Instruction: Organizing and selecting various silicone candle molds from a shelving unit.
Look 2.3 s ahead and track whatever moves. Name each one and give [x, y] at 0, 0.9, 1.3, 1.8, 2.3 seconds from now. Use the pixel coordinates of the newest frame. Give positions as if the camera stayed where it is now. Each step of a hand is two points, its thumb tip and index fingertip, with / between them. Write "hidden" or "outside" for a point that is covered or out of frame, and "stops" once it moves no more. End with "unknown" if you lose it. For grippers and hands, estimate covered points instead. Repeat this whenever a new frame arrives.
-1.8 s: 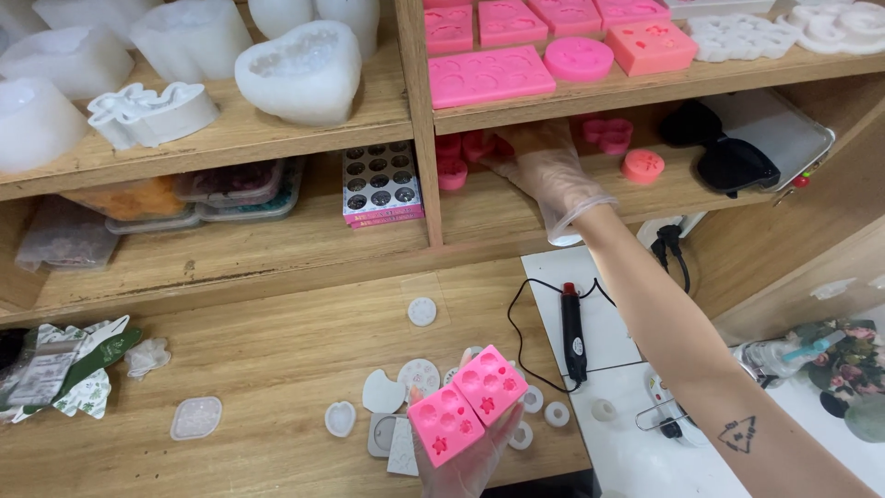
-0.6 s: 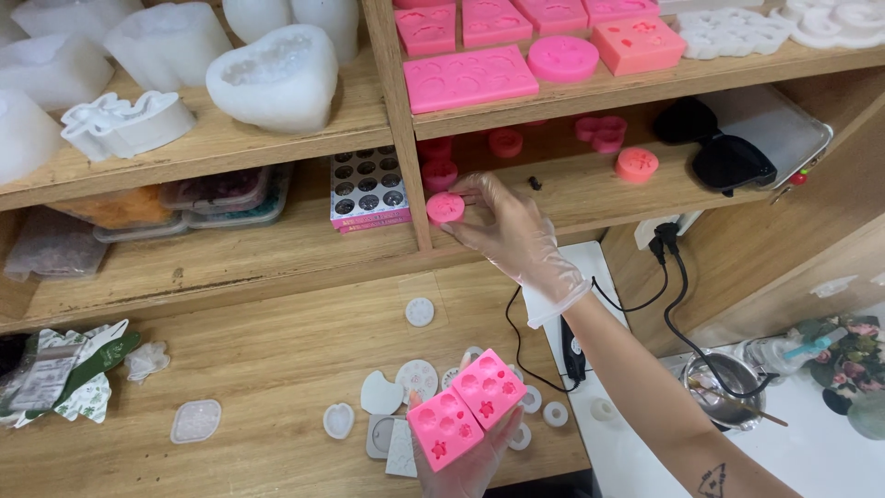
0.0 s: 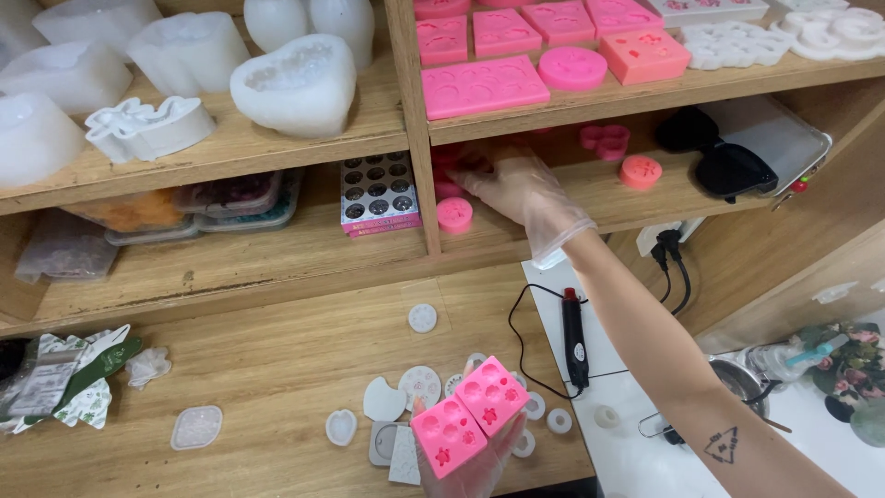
right hand: [452, 179]/[469, 165] [467, 197]/[468, 170] [461, 197]/[457, 182] [453, 168]/[456, 136] [460, 165]/[455, 145]

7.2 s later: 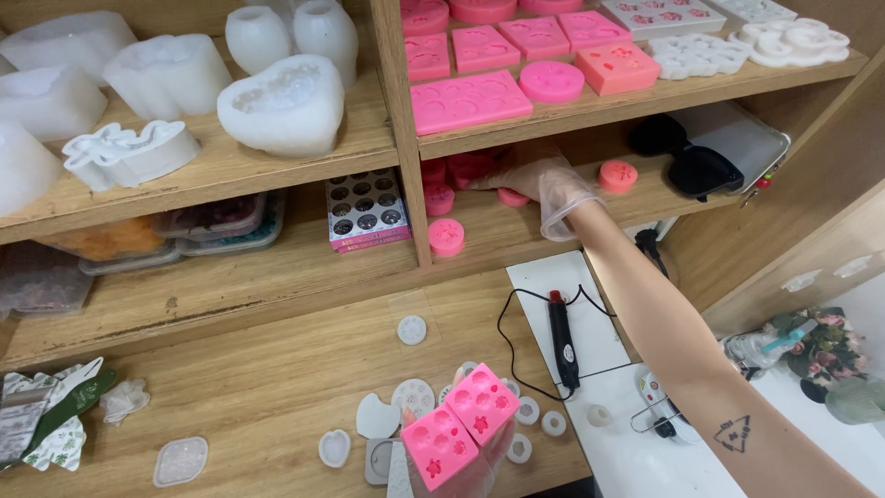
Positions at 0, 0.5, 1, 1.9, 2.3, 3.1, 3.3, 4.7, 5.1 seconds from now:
small round coral-pink mold: [513, 195] [514, 186] [486, 203] stops
small round orange mold: [617, 176] [617, 176] [617, 176] [632, 181] [506, 241] [501, 235] stops
square pink flower mold: hidden hidden [494, 410] [491, 412] [503, 409] [498, 409] [489, 395] [511, 489] [603, 259]
right hand: [467, 189]/[505, 181] [491, 211]/[521, 177] [482, 224]/[498, 183] [607, 190]/[641, 165] [498, 265]/[518, 207] [524, 273]/[552, 238] [541, 326]/[549, 311] outside/[500, 454] [602, 311]/[598, 229]

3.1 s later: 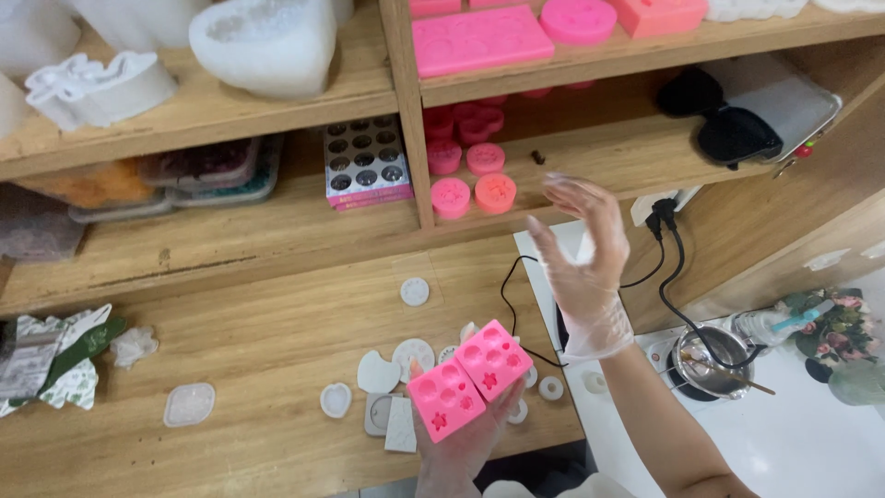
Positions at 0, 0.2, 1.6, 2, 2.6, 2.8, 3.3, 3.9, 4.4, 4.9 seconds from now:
square pink flower mold: [492, 360] [483, 346] [502, 437] [613, 206] [546, 109] [546, 106] [549, 106] [548, 104] [563, 104] [563, 104]
square pink flower mold: [445, 400] [438, 385] hidden hidden [441, 399] [452, 393] [459, 401] [468, 403] [528, 328] [577, 165]
left hand: [411, 362]/[471, 333] [401, 350]/[464, 315] unknown
right hand: [523, 219]/[554, 182] [539, 275]/[547, 260] [499, 481]/[492, 400] [602, 260]/[604, 176] [553, 143]/[559, 108] [552, 143]/[551, 75] [552, 140]/[563, 68] [551, 138]/[558, 75] [597, 376]/[556, 248] [596, 208]/[588, 131]

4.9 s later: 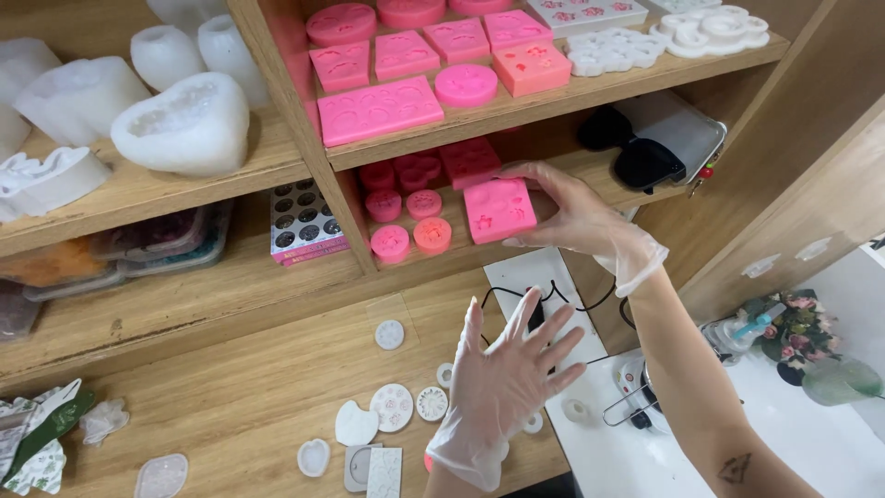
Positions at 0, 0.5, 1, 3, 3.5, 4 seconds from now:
square pink flower mold: [499, 209] [492, 209] [497, 201] [478, 212] stops
large round coral mold: [427, 462] [427, 462] [427, 462] [524, 143] [514, 153] [511, 151]
left hand: [475, 306]/[539, 287] [457, 360]/[505, 341] [436, 405]/[482, 375] [462, 434]/[482, 422] [469, 443]/[490, 432] [468, 443]/[489, 433]
right hand: [517, 247]/[501, 180] [509, 248]/[492, 180] [512, 236]/[506, 169] [515, 168]/[539, 132] [506, 177]/[523, 128] [503, 175]/[526, 125]

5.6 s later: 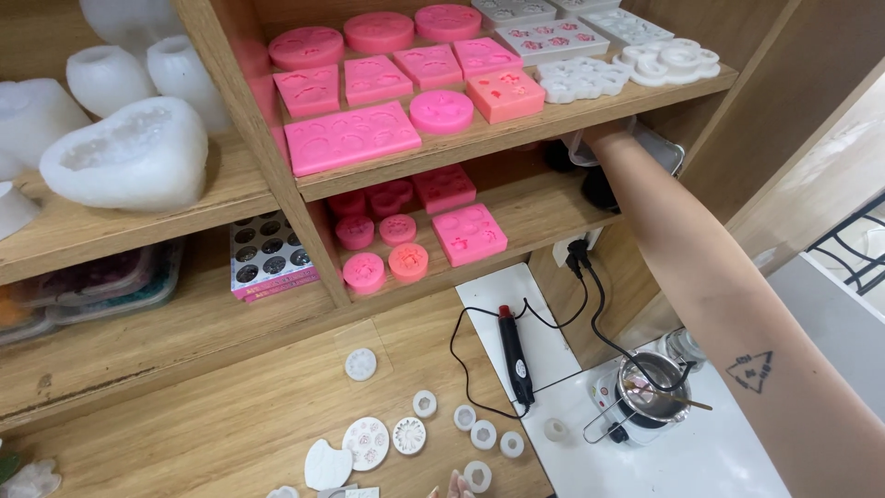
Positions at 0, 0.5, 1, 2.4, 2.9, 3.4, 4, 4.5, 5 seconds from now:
round white flower mold: [365, 441] [365, 441] [365, 441] [381, 456] [378, 455] [450, 410] [557, 311] [513, 176] [496, 173]

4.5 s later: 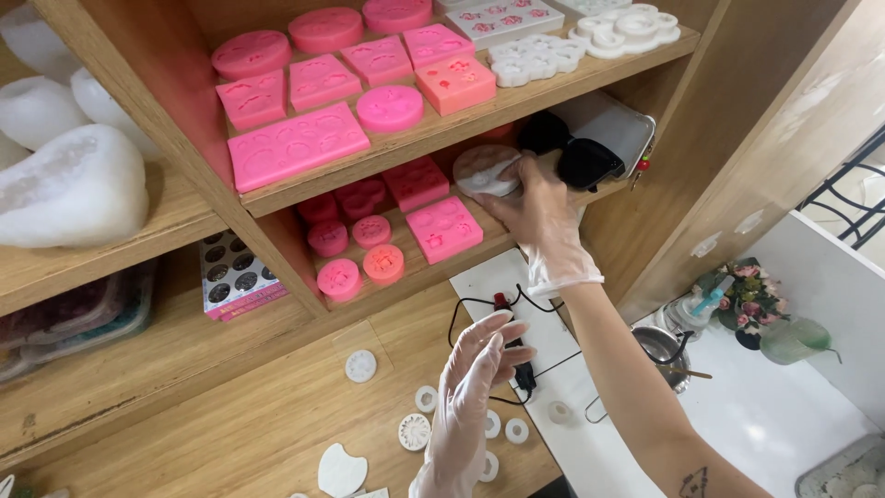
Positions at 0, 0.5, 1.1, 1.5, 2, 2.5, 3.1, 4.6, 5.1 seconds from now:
white rectangular textured mold: [373, 494] [373, 494] [373, 494] outside [395, 496] [450, 496] [421, 487] outside outside
gray square mold with round cavity: outside outside outside outside outside outside outside outside [551, 214]
left hand: [494, 343]/[511, 318] [489, 374]/[507, 348] outside outside outside outside/[439, 490] outside unknown
right hand: [479, 199]/[511, 179] [463, 195]/[501, 176] [474, 397]/[473, 396] [465, 446]/[462, 447] [463, 480]/[464, 464] [475, 494]/[479, 477] [446, 495]/[450, 465] outside/[379, 489] [565, 207]/[578, 194]

